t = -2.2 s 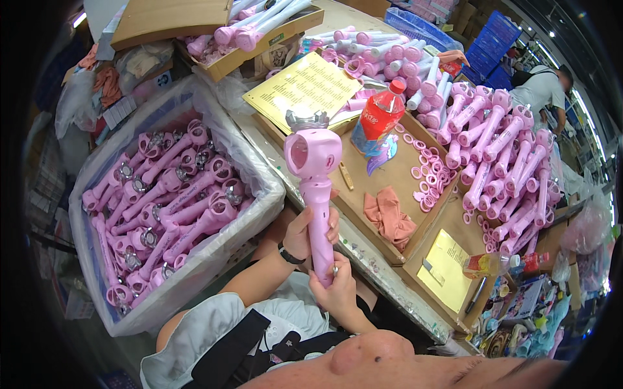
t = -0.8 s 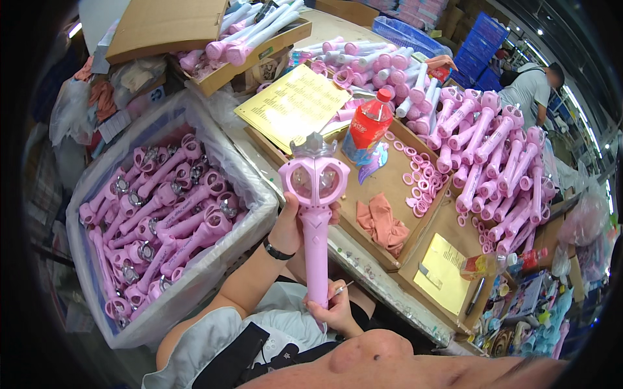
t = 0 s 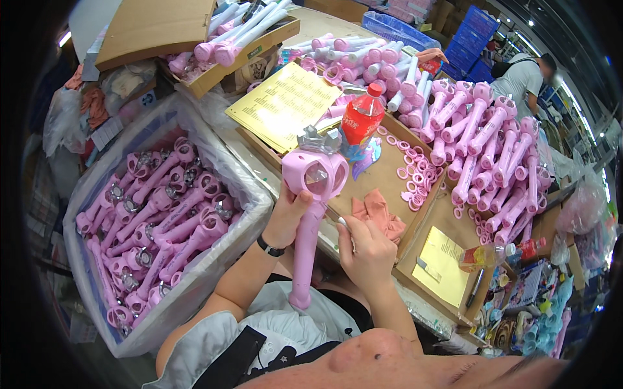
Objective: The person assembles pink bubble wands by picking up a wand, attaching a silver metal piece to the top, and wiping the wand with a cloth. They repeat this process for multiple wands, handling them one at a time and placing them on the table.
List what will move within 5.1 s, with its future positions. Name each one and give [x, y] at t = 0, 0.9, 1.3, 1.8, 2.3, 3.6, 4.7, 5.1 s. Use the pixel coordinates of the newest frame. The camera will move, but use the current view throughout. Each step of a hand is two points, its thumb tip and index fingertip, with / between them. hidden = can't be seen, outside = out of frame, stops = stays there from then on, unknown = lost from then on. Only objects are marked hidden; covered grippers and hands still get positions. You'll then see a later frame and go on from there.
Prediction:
pink bubble wand with silver crown: [311, 214] [335, 209] [333, 214] [301, 210] [316, 208] [304, 215] [305, 229] [289, 219]
thin metal pick tool: [339, 222] hidden hidden hidden [336, 278] [331, 282] [398, 184] [398, 184]
left hand: [308, 193]/[304, 164] [342, 243]/[314, 180] [340, 246]/[313, 186] [318, 219]/[295, 176] [325, 222]/[321, 203] [311, 218]/[292, 180] [280, 202]/[321, 208] [255, 184]/[298, 181]
right hand: [342, 226]/[346, 222] [342, 242]/[340, 245] [343, 248]/[345, 247] [334, 261]/[330, 263] [303, 282]/[325, 276] [317, 283]/[326, 277] [309, 283]/[321, 267] [315, 306]/[318, 280]

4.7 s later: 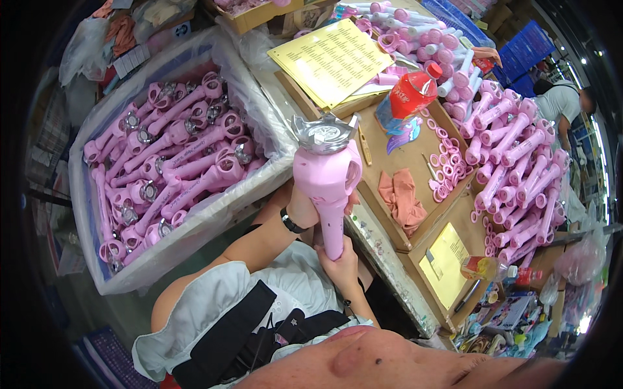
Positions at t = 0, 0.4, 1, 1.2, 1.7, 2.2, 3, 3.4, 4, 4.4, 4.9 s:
pink bubble wand with silver crown: [329, 193] [314, 179] [333, 174] [334, 173] [303, 175] [317, 176] [310, 176] [310, 176] [370, 207] [366, 207] [372, 205]
small metal blade: [432, 262] [432, 262] [432, 262] [432, 262] [432, 262] [432, 262] [432, 262] [432, 262] [432, 262] [435, 256] [382, 227]
left hand: [313, 159]/[353, 175] [289, 134]/[334, 141] [335, 173]/[350, 159] [329, 160]/[349, 155] [256, 125]/[313, 121] [284, 135]/[325, 137] [273, 130]/[312, 135] [274, 130]/[315, 137] [362, 228]/[366, 213] [355, 202]/[368, 218] [358, 191]/[371, 218]
right hand: [317, 248]/[333, 234] [317, 273]/[326, 247] [344, 271]/[316, 256] [330, 271]/[318, 251] [322, 279]/[325, 246] [309, 263]/[321, 239] [312, 277]/[321, 246] [311, 280]/[320, 247] [381, 270]/[387, 262] [437, 264]/[442, 260] [384, 232]/[390, 229]

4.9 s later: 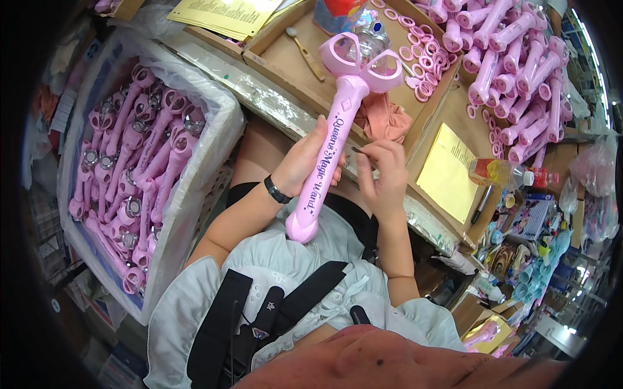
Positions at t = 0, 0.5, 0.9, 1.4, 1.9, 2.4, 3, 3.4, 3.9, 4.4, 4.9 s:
pink bubble wand with silver crown: [339, 128] [339, 129] [339, 127] [339, 127] [337, 124] [325, 128] [321, 129] stops
small metal blade: [358, 151] [349, 147] [348, 147] [351, 144] [446, 159] [437, 182] stops
left hand: [315, 117]/[343, 143] [322, 118]/[342, 140] [322, 119]/[342, 139] [321, 118]/[342, 140] [327, 129]/[340, 136] [316, 136]/[333, 146] [310, 130]/[332, 145] stops
right hand: [363, 157]/[368, 152] [353, 151]/[358, 149] [352, 152]/[358, 149] [352, 150]/[359, 149] [444, 163]/[445, 166] [450, 149]/[461, 138] [450, 148]/[462, 136] [449, 151]/[461, 140] [449, 152]/[460, 140] [450, 152]/[464, 141] [459, 151]/[466, 141]

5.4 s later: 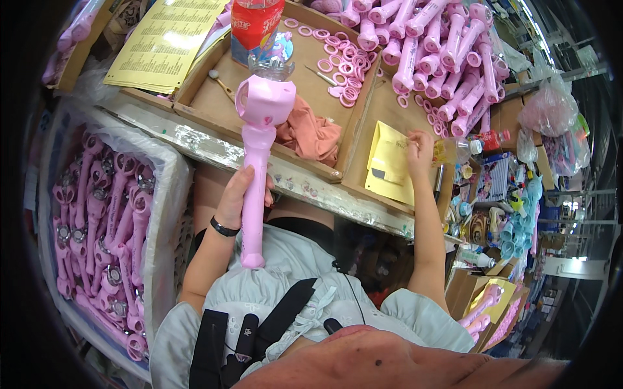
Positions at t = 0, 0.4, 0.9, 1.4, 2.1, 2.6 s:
pink bubble wand with silver crown: [256, 160] [249, 155] [207, 183] [219, 209] stops
clear printed label sticker: [404, 143] [418, 141] [424, 144] [284, 193] stops
left hand: [249, 166]/[266, 167] [249, 160]/[255, 148] [220, 198]/[208, 157] [242, 224]/[215, 182] [239, 232]/[217, 177] [238, 231]/[218, 178]
right hand: [414, 143]/[413, 138] [422, 139]/[425, 133] [434, 150]/[432, 148] [307, 192]/[312, 187] stops

